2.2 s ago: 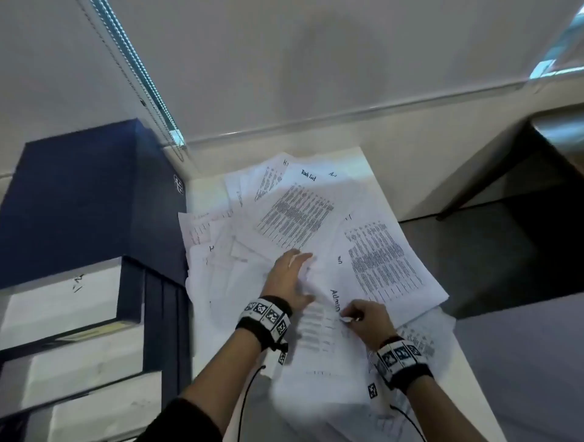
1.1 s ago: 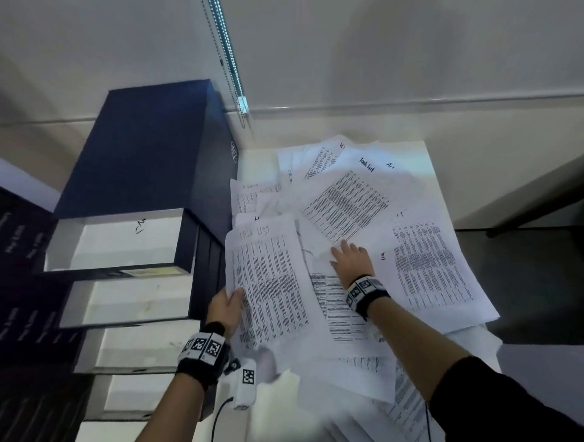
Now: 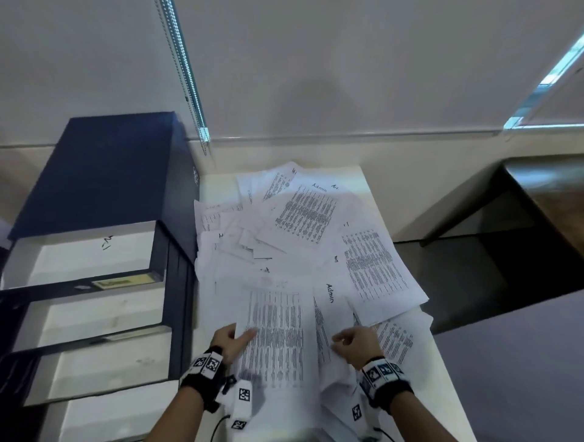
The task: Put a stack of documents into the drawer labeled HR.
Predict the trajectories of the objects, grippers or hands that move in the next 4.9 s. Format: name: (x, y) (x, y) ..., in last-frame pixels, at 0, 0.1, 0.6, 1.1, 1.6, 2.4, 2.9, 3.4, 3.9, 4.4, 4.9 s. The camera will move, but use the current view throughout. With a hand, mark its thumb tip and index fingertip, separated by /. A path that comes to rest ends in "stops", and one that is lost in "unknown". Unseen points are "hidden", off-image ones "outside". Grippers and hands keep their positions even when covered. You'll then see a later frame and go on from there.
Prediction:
stack of Task List sheets: (274, 346) (276, 350) (281, 340) (282, 308) (306, 222) (303, 276) (302, 293) (137, 439) outside outside (68, 397)
left hand: (259, 330)/(248, 340) (261, 327)/(252, 329) (260, 321)/(257, 323) (254, 289)/(231, 267) (273, 235)/(265, 228) (281, 267)/(263, 239) (275, 296)/(252, 274) outside outside outside (37, 418)/(31, 403)
right hand: (330, 346)/(333, 338) (330, 357)/(331, 332) (358, 340)/(355, 306) (324, 339)/(323, 324) (325, 247)/(338, 248) (331, 290)/(337, 272) (303, 302)/(324, 312) (172, 402)/(189, 371) outside outside (124, 393)/(129, 399)

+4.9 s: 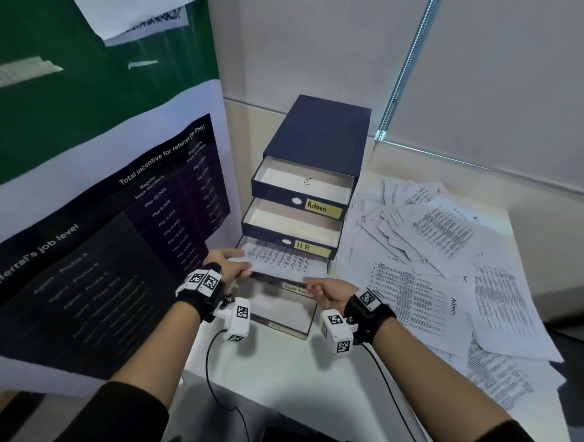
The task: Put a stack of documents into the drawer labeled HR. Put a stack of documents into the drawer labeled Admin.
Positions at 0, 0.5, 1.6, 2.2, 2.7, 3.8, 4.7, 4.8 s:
stack of Task List sheets: (281, 262) (311, 254) stops
first stack of Admin sheets: (443, 231) (443, 231) (449, 247) (413, 343) (441, 348) (429, 279) (424, 222) (418, 236)
left hand: (250, 268)/(244, 259) (306, 272)/(304, 273) (429, 245)/(411, 239) (372, 293)/(372, 277) (395, 314)/(369, 301) (405, 287)/(405, 279) (431, 224)/(427, 209) (423, 232)/(417, 216)
right hand: (303, 281)/(308, 286) (369, 288)/(360, 286) (466, 262)/(476, 266) (438, 348)/(454, 354) (475, 361)/(480, 381) (460, 296)/(470, 292) (466, 240)/(485, 247) (452, 252)/(467, 244)

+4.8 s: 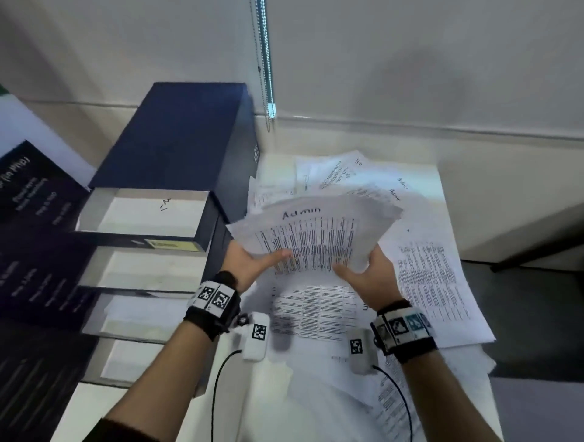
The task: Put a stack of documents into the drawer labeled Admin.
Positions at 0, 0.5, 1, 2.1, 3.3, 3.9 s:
first stack of Admin sheets: (310, 242) (275, 264) (152, 297) (131, 215) (159, 215) (159, 215)
second stack of Admin sheets: (374, 194) (374, 194) (374, 194) (374, 194) (374, 194) (367, 225)
left hand: (288, 255)/(280, 233) (225, 247)/(222, 233) (80, 314)/(90, 300) (78, 220)/(81, 220) (319, 206)/(309, 195) (339, 227)/(326, 223)
right hand: (335, 265)/(350, 252) (287, 282)/(293, 267) (139, 303)/(161, 275) (140, 224)/(140, 225) (350, 270)/(360, 261) (350, 261)/(359, 275)

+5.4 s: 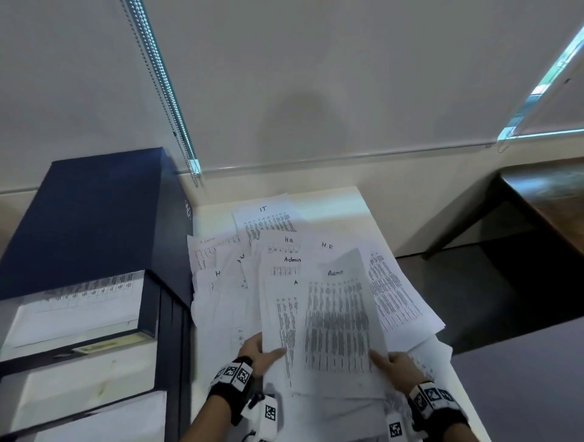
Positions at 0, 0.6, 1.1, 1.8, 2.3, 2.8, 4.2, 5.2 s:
second stack of Admin sheets: (330, 326) (326, 334) (328, 342) (357, 368) (312, 331) (297, 320) (297, 306) (274, 311)
left hand: (286, 353)/(278, 343) (268, 330)/(260, 349) (266, 336)/(265, 345) (246, 331)/(240, 330) (252, 323)/(230, 328) (270, 340)/(258, 334) (241, 278)/(240, 263) (225, 289)/(231, 301)
right hand: (368, 352)/(378, 375) (368, 369)/(363, 364) (341, 356)/(369, 341) (378, 395)/(406, 392) (338, 341)/(347, 349) (312, 339)/(335, 322) (349, 304)/(356, 281) (307, 314)/(312, 309)

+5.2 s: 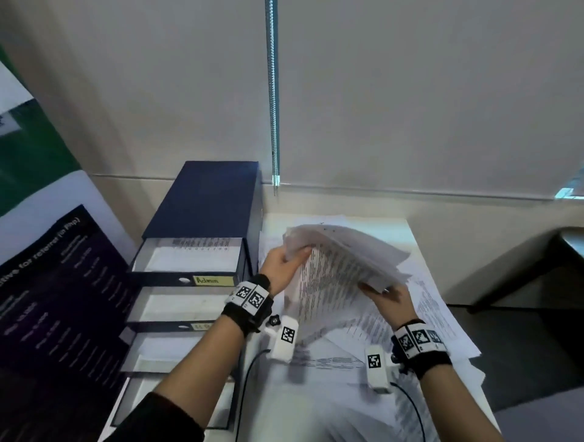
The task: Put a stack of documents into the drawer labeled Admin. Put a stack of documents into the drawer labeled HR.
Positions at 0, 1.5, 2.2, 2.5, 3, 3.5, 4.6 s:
second stack of Admin sheets: (336, 278) (153, 281) (194, 251) (208, 258) (197, 256) stops
stack of HR sheets: (386, 300) (386, 300) (386, 300) (386, 300) (373, 315) (358, 308) (393, 337)
left hand: (309, 249)/(309, 260) (88, 272)/(101, 264) (169, 250)/(153, 246) (181, 258)/(173, 259) (318, 270)/(314, 261) (316, 297)/(306, 292) (282, 325)/(269, 308)
right hand: (360, 286)/(365, 282) (187, 305)/(177, 291) (219, 250)/(224, 246) (233, 251)/(233, 250) (382, 324)/(413, 327) (379, 325)/(390, 330) (409, 367)/(419, 369)

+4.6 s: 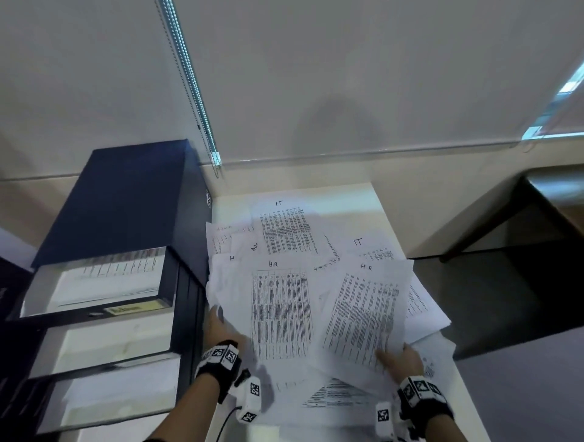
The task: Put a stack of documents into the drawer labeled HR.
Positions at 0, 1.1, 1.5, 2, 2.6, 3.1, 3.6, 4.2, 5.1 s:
stack of HR sheets: (362, 317) (367, 270) (374, 290) (318, 310) (307, 321) (302, 324) (349, 348) (310, 333) (312, 358)
left hand: (237, 333)/(221, 315) (275, 314)/(265, 321) (279, 321)/(275, 320) (258, 314)/(246, 313) (266, 312)/(251, 308) (269, 304)/(266, 300) (261, 324)/(253, 305) (265, 300)/(260, 319) (252, 311)/(245, 314)
right hand: (378, 354)/(389, 352) (386, 295)/(393, 315) (412, 295)/(406, 292) (360, 307)/(358, 305) (327, 335)/(346, 313) (330, 331)/(336, 321) (375, 358)/(380, 349) (329, 332)/(340, 320) (332, 339)/(343, 335)

